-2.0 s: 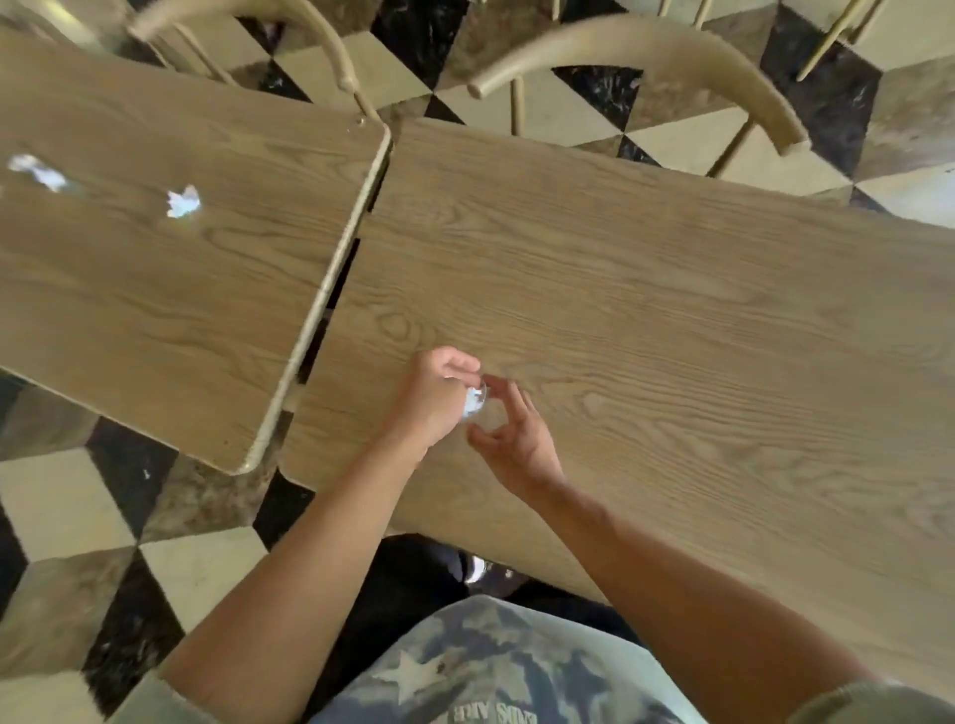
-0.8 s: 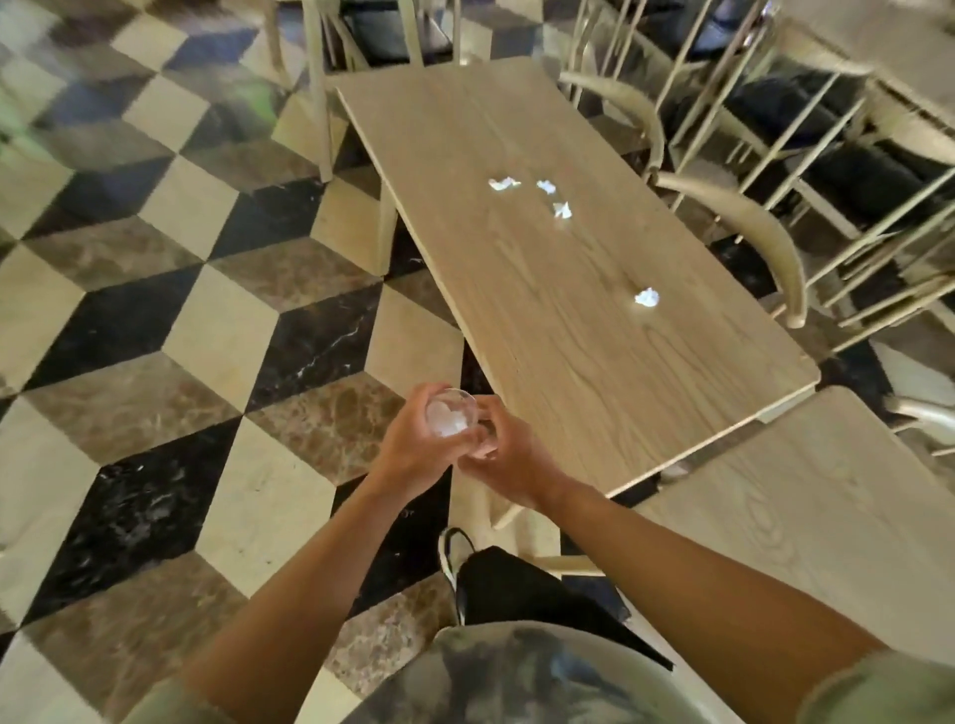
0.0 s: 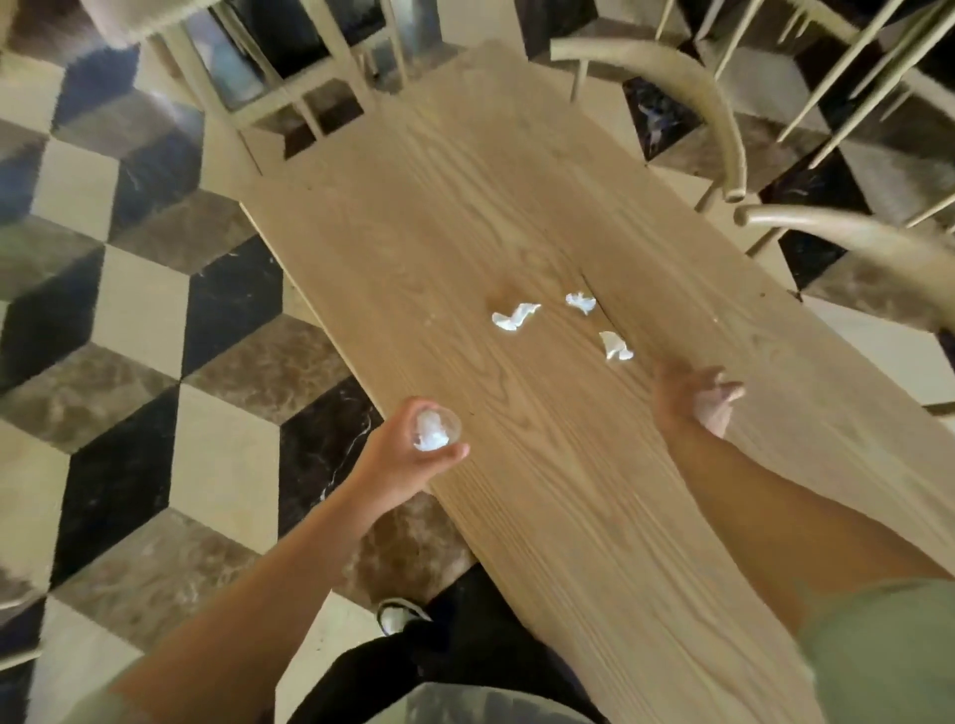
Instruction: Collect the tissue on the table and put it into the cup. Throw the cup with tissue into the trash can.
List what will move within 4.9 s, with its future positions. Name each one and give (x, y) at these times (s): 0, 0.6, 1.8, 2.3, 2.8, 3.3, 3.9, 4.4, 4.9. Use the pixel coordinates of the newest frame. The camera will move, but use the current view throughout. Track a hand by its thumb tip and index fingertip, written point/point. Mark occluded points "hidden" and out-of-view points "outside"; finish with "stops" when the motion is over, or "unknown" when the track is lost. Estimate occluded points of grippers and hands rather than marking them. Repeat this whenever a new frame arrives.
clear plastic cup: (434, 430) (305, 299) (207, 170) (215, 183) (234, 168) (319, 198) (273, 140) (202, 135) (65, 63)
crumpled white tissue: (431, 437) (302, 303) (205, 174) hidden hidden hidden hidden hidden hidden
crumpled white tissue: (580, 302) (580, 302) (192, 128) hidden hidden hidden hidden hidden hidden
left hand: (468, 446)/(441, 410) (319, 310)/(317, 288) (216, 182)/(225, 170) (215, 209)/(225, 181) (230, 184)/(245, 164) (307, 216)/(330, 195) (270, 165)/(284, 137) (203, 150)/(216, 129) (69, 70)/(79, 54)
right hand: (680, 366)/(713, 380) (450, 316)/(457, 311) (205, 116)/(198, 121) (206, 173)/(207, 173) (237, 157)/(228, 143) (378, 321)/(429, 324) (304, 218)/(333, 199) (238, 201)/(261, 173) (154, 113)/(174, 109)

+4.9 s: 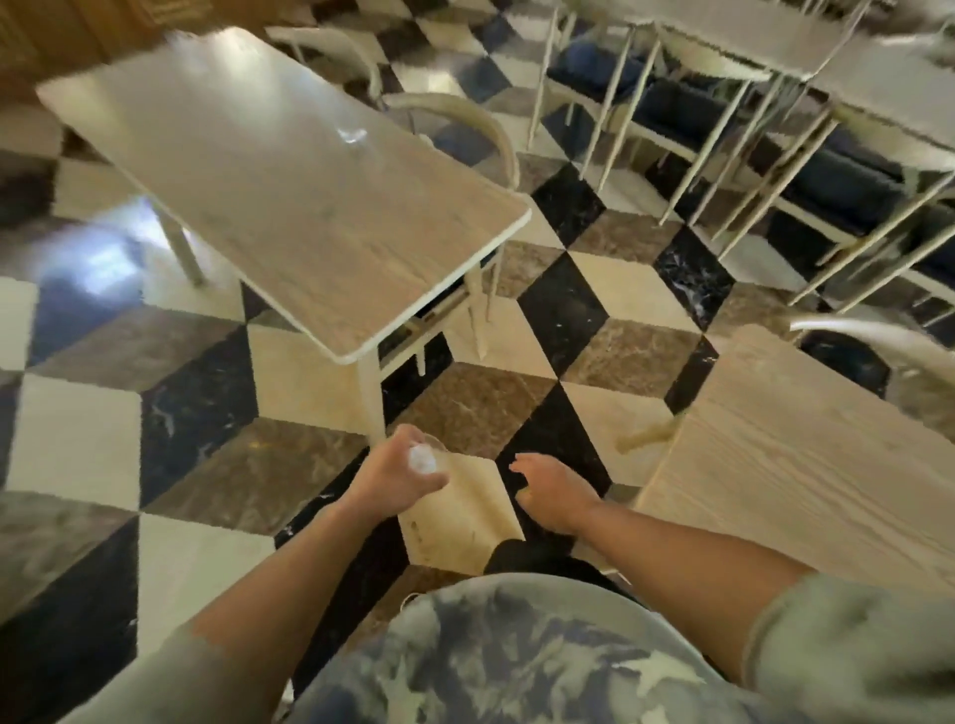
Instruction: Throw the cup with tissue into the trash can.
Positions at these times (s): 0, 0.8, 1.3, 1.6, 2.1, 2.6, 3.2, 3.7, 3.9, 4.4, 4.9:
clear plastic cup: (427, 458) (213, 307) (205, 206) (159, 163) (130, 112) (89, 96) (10, 54) outside outside outside (7, 16)
clear plastic cup: hidden (180, 50) (180, 50) (180, 50) (180, 50) (180, 50) (180, 50) (85, 37) outside hidden hidden
crumpled white tissue: (352, 136) (352, 136) (352, 136) (352, 136) (352, 136) (128, 90) (20, 62) hidden hidden hidden hidden
left hand: (449, 473)/(429, 438) (240, 310)/(214, 297) (218, 212)/(214, 200) (168, 167)/(167, 161) (140, 119)/(141, 111) (94, 100)/(97, 95) (8, 55)/(19, 59) outside outside outside (15, 22)/(39, 13)
right hand: (524, 487)/(514, 464) (313, 289)/(319, 273) (288, 219)/(306, 209) (272, 214)/(300, 219) (329, 155)/(348, 169) (118, 81)/(125, 79) (83, 22)/(73, 25) (71, 22)/(92, 28) outside outside outside/(41, 25)

